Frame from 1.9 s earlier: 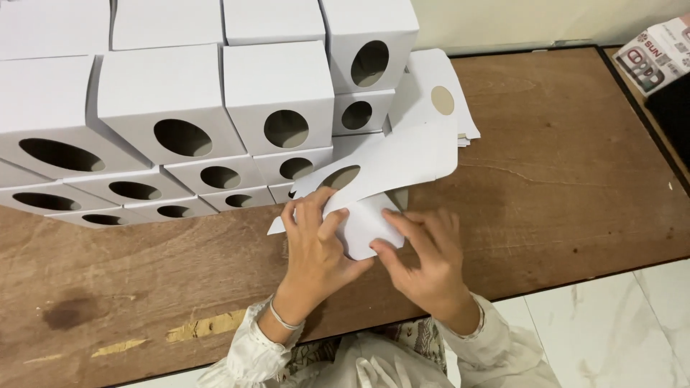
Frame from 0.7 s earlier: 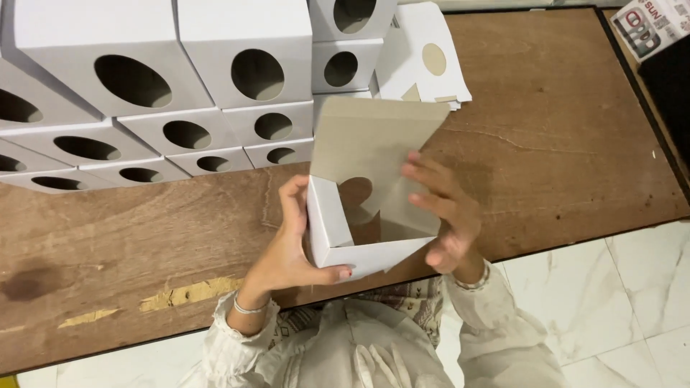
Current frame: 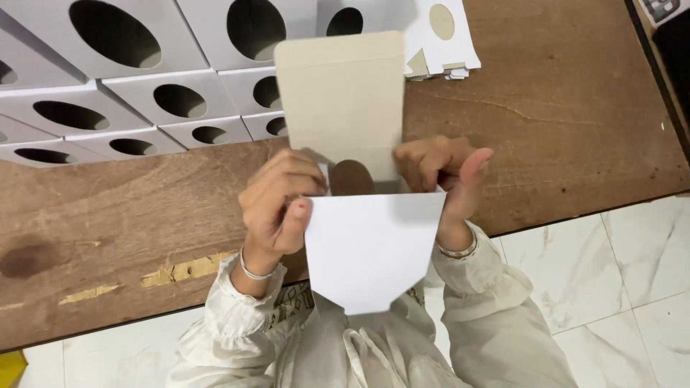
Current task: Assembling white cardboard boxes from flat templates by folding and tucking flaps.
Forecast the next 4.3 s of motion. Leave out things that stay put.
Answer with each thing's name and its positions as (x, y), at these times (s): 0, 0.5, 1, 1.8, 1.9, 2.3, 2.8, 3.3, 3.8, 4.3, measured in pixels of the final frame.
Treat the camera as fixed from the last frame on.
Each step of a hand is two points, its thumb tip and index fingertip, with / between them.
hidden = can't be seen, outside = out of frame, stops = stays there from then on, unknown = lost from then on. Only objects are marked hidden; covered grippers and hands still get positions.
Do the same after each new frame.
white cardboard box with oval window: (361, 210) (363, 187) (378, 198) (369, 208) (366, 210) (369, 214) (367, 217) (386, 243) (410, 111) (399, 177)
left hand: (303, 203)/(325, 198) (284, 145)/(296, 192) (344, 151)/(355, 139) (354, 139)/(357, 150) (356, 151)/(355, 161) (327, 139)/(344, 148) (365, 215)/(337, 205) (375, 218)/(382, 214) (457, 261)/(375, 95) (421, 215)/(379, 101)
right hand: (494, 151)/(427, 194) (483, 140)/(427, 181) (472, 182)/(453, 160) (383, 161)/(371, 151) (377, 147)/(366, 121) (391, 130)/(382, 136) (414, 278)/(400, 245) (408, 210)/(387, 204) (534, 62)/(483, 96) (481, 218)/(456, 92)

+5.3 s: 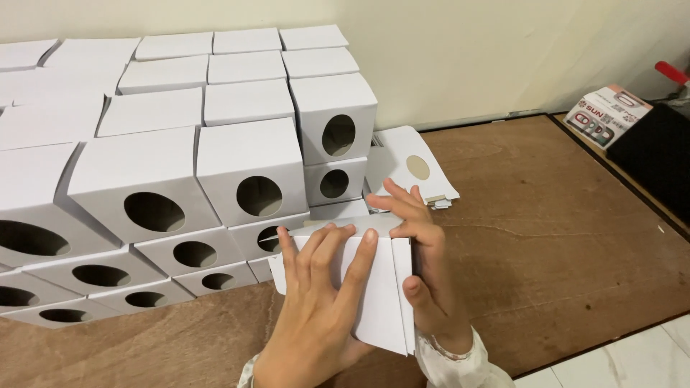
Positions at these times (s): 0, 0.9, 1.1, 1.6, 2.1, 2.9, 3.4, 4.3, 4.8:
white cardboard box with oval window: (364, 280) (401, 239) (387, 249) (338, 267) (344, 235) (344, 246) (321, 282) (339, 240) (348, 241)
left hand: (395, 312)/(370, 235) (349, 288)/(316, 237) (330, 279)/(328, 276) (278, 289)/(290, 295) (253, 284)/(223, 315) (298, 291)/(302, 291) (298, 332)/(289, 334) (284, 277)/(257, 249) (302, 293)/(316, 280)
right hand: (411, 277)/(391, 240) (425, 290)/(477, 194) (416, 301)/(448, 197) (365, 315)/(396, 208) (355, 284)/(434, 190) (357, 314)/(382, 187) (438, 328)/(409, 184) (354, 310)/(421, 222) (367, 302)/(421, 201)

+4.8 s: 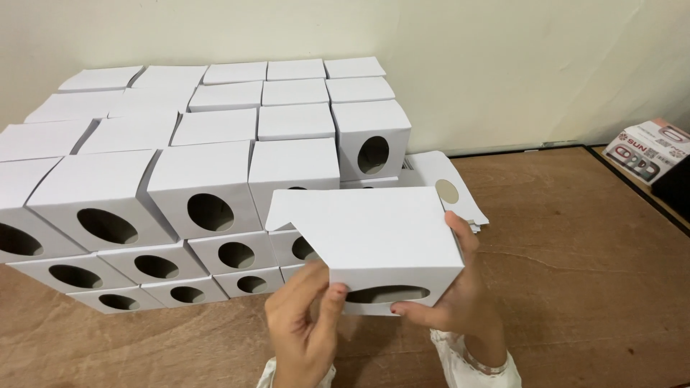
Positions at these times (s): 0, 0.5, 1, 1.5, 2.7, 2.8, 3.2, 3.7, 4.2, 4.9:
white cardboard box with oval window: (383, 246) (359, 253) (380, 286) (391, 248) (395, 249) (401, 252) (396, 252) (359, 248) (352, 244) (337, 261)
left hand: (342, 284)/(353, 277) (313, 275)/(323, 293) (323, 355)/(314, 350) (313, 259)/(293, 222) (354, 274)/(334, 254) (357, 274)/(343, 253) (349, 265)/(343, 254) (298, 264)/(307, 282) (288, 263)/(294, 289) (283, 252)/(287, 279)
right hand: (396, 308)/(453, 214) (382, 317)/(423, 216) (399, 227)/(417, 193) (398, 318)/(441, 219) (419, 290)/(458, 206) (420, 295)/(459, 211) (425, 287)/(439, 212) (391, 292)/(412, 196) (385, 316)/(409, 201) (355, 281)/(373, 211)

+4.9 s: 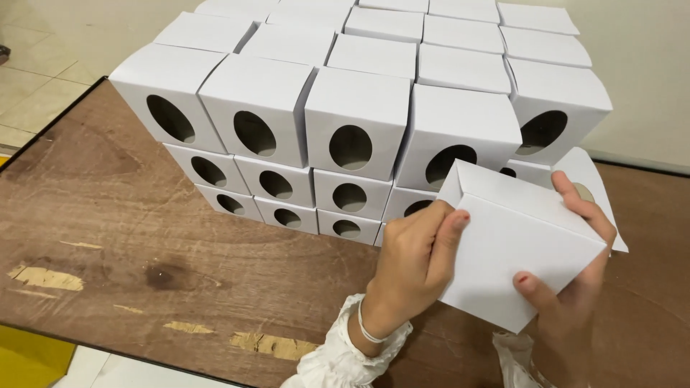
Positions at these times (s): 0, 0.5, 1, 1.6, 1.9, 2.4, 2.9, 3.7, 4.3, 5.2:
white cardboard box with oval window: (512, 246) (547, 257) (585, 271) (541, 274) (530, 287) (564, 234) (517, 249) (559, 237) (572, 224) (604, 238)
left hand: (457, 215)/(443, 244) (500, 253)/(493, 225) (530, 317)/(530, 190) (501, 296)/(546, 220) (502, 304)/(535, 227) (545, 252)/(511, 194) (475, 229)/(496, 217) (522, 250)/(494, 247) (497, 243)/(521, 233) (534, 256)/(555, 231)

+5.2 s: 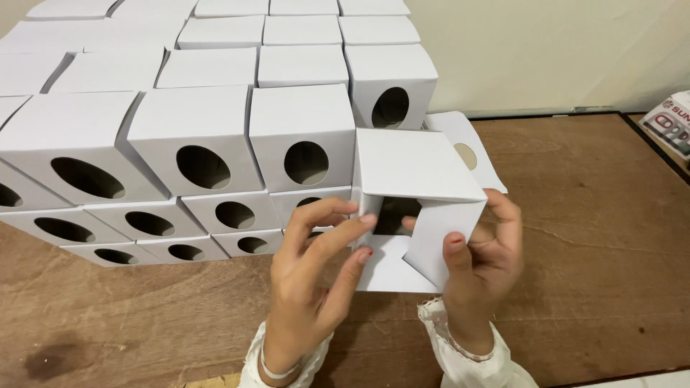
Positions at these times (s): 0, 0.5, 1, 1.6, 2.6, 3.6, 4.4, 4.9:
white cardboard box with oval window: (415, 207) (368, 279) (388, 306) (383, 223) (423, 202) (422, 206) (397, 209) (407, 215)
left hand: (359, 241)/(363, 214) (338, 247)/(381, 240) (392, 288)/(413, 289) (362, 231)/(344, 258) (390, 263)/(383, 265) (390, 263)/(388, 248) (375, 263)/(378, 231) (389, 315)/(384, 299)
right hand: (451, 233)/(474, 194) (387, 349)/(391, 218) (425, 356)/(380, 220) (422, 278)/(434, 210) (423, 241)/(498, 157) (440, 243)/(491, 168) (444, 266)/(457, 169) (460, 306)/(459, 180)

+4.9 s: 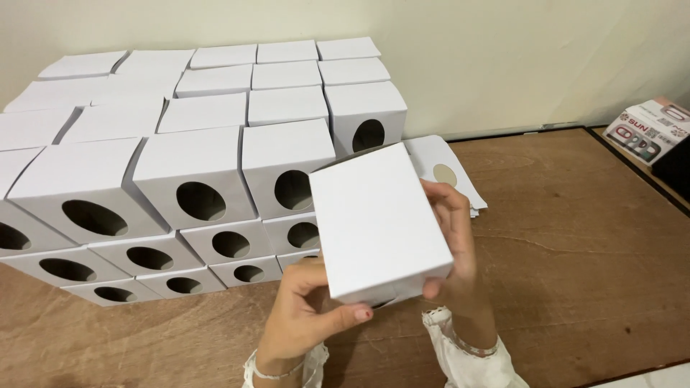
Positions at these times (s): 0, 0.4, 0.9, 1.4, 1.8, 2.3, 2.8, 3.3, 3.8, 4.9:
white cardboard box with oval window: (379, 224) (423, 218) (387, 204) (369, 202) stops
flat white cardboard box template: (440, 167) (440, 167) (440, 167) (440, 167) (453, 176) (460, 181) (498, 222) (640, 284) hidden hidden
left hand: (371, 312)/(366, 300) (403, 263)/(415, 269) (396, 264)/(407, 250) (401, 271)/(400, 251) (444, 260)/(431, 238) (445, 239)/(432, 224) (456, 223)/(441, 217) (476, 305)/(506, 257) outside/(434, 258) (339, 246)/(337, 226)
right hand: (427, 296)/(423, 192) (519, 300)/(474, 175) (397, 226)/(421, 168) (393, 219)/(415, 180) (426, 213)/(435, 193) (471, 220)/(462, 218) (504, 260)/(493, 260) (507, 267)/(532, 238) (431, 302)/(433, 244) (444, 232)/(436, 203)

